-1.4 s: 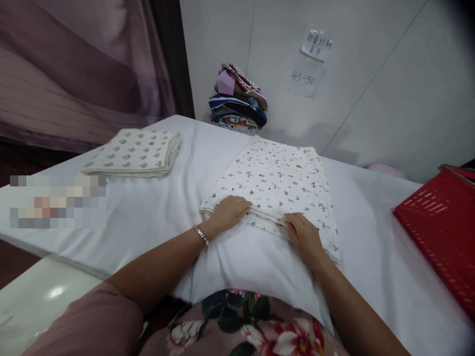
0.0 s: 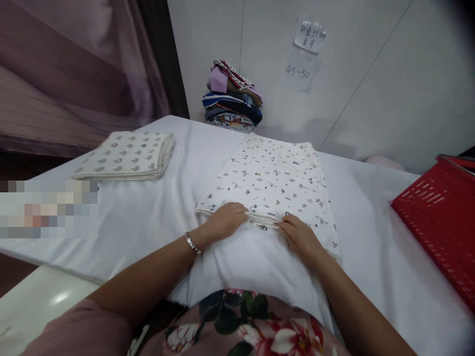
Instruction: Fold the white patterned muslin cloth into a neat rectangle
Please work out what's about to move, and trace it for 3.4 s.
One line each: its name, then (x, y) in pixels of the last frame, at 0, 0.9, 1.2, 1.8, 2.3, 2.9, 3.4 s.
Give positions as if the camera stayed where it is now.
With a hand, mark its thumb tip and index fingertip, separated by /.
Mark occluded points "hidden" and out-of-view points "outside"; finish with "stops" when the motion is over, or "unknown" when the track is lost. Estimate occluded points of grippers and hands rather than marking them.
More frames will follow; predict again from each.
left hand: (245, 219)/(245, 222) (245, 218)/(247, 220) (244, 217)/(246, 220) (251, 202)/(248, 207) (246, 214)/(246, 217) (248, 213)/(251, 213) (249, 222)/(249, 221)
right hand: (285, 228)/(277, 229) (283, 230)/(277, 232) (286, 230)/(279, 228) (300, 218)/(287, 215) (293, 229)/(282, 225) (292, 225)/(283, 222) (282, 234)/(279, 234)

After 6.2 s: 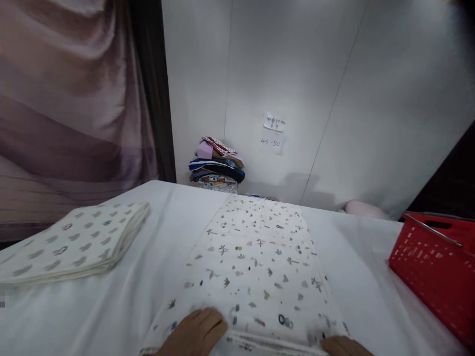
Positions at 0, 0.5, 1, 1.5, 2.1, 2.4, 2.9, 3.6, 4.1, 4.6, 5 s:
white patterned muslin cloth: (254, 262) (270, 218) (289, 189) (252, 264) (256, 274) (258, 275) (260, 282) (254, 284) (257, 283) (256, 288) (256, 289)
left hand: (218, 344)/(234, 330) (244, 187)/(249, 188) (235, 165)/(246, 164) (207, 326)/(221, 323) (204, 350)/(222, 345) outside/(220, 347) (146, 339)/(165, 325) outside/(159, 339) (156, 346)/(161, 345) outside outside/(157, 352)

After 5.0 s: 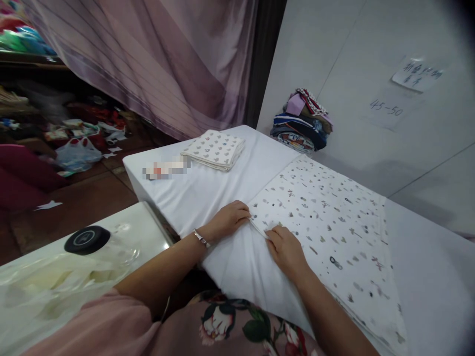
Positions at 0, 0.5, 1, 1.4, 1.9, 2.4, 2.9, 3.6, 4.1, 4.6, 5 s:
left hand: (249, 219)/(253, 219) (251, 217)/(253, 219) (260, 228)/(255, 230) (256, 225)/(257, 228) (259, 231)/(256, 234) (259, 229)/(258, 232) (256, 226)/(256, 228) (240, 216)/(244, 213) (237, 215)/(239, 212) (236, 214)/(240, 214) (240, 218)/(244, 216)
right hand: (269, 239)/(265, 235) (276, 233)/(269, 228) (274, 232)/(269, 227) (269, 236)/(264, 231) (273, 232)/(268, 225) (273, 232)/(267, 226) (271, 234)/(266, 228) (272, 234)/(265, 229) (270, 235)/(264, 230) (268, 237)/(262, 233) (269, 236)/(262, 233)

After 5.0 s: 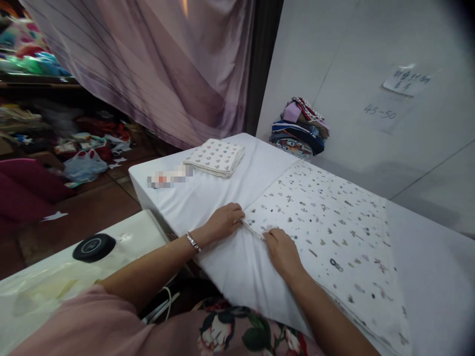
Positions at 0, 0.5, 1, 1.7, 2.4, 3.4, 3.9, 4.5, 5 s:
white patterned muslin cloth: (328, 225) (325, 222) (321, 213) (318, 213) stops
left hand: (241, 223)/(244, 221) (265, 236)/(264, 236) (268, 235)/(264, 235) (287, 250)/(290, 249) (286, 249)/(289, 249) (288, 251)/(290, 251) stops
right hand: (270, 240)/(263, 237) (271, 239)/(269, 237) (392, 336)/(377, 311) (409, 342)/outside (404, 342)/outside (399, 337)/outside (403, 342)/outside (445, 324)/(458, 325) (416, 321)/(427, 322)

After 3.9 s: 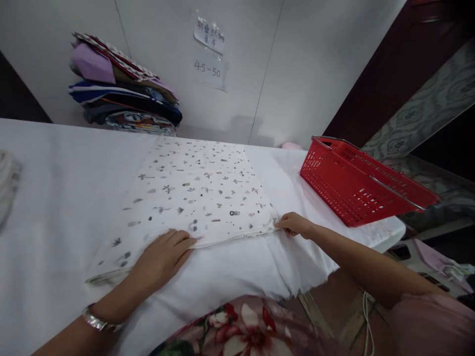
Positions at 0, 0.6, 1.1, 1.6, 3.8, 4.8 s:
white patterned muslin cloth: (196, 193) (196, 192) (196, 192) (196, 192) (209, 165) (210, 191)
left hand: (193, 249)/(196, 245) (193, 249)/(195, 247) (192, 248)/(195, 248) (192, 249)/(195, 248) (121, 147)/(131, 148) unknown
right hand: (276, 226)/(283, 227) (280, 204)/(283, 199) (274, 213)/(277, 208) (271, 228)/(278, 228) (271, 159)/(271, 161) unknown

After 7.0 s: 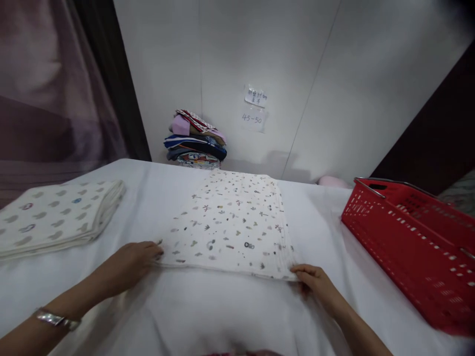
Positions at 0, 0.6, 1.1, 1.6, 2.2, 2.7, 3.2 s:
white patterned muslin cloth: (235, 221) (237, 222) (239, 220) (235, 221) (235, 223) (237, 228) (230, 254)
left hand: (153, 263)/(164, 258) (286, 281)/(288, 276) (282, 270)/(285, 271) (283, 281)/(287, 277) (257, 281)/(260, 270) (146, 265)/(162, 256) (135, 263)/(137, 263)
right hand: (296, 272)/(290, 273) (294, 270)/(294, 255) (301, 262)/(297, 262) (297, 253)/(295, 242) (293, 276)/(284, 271) unknown

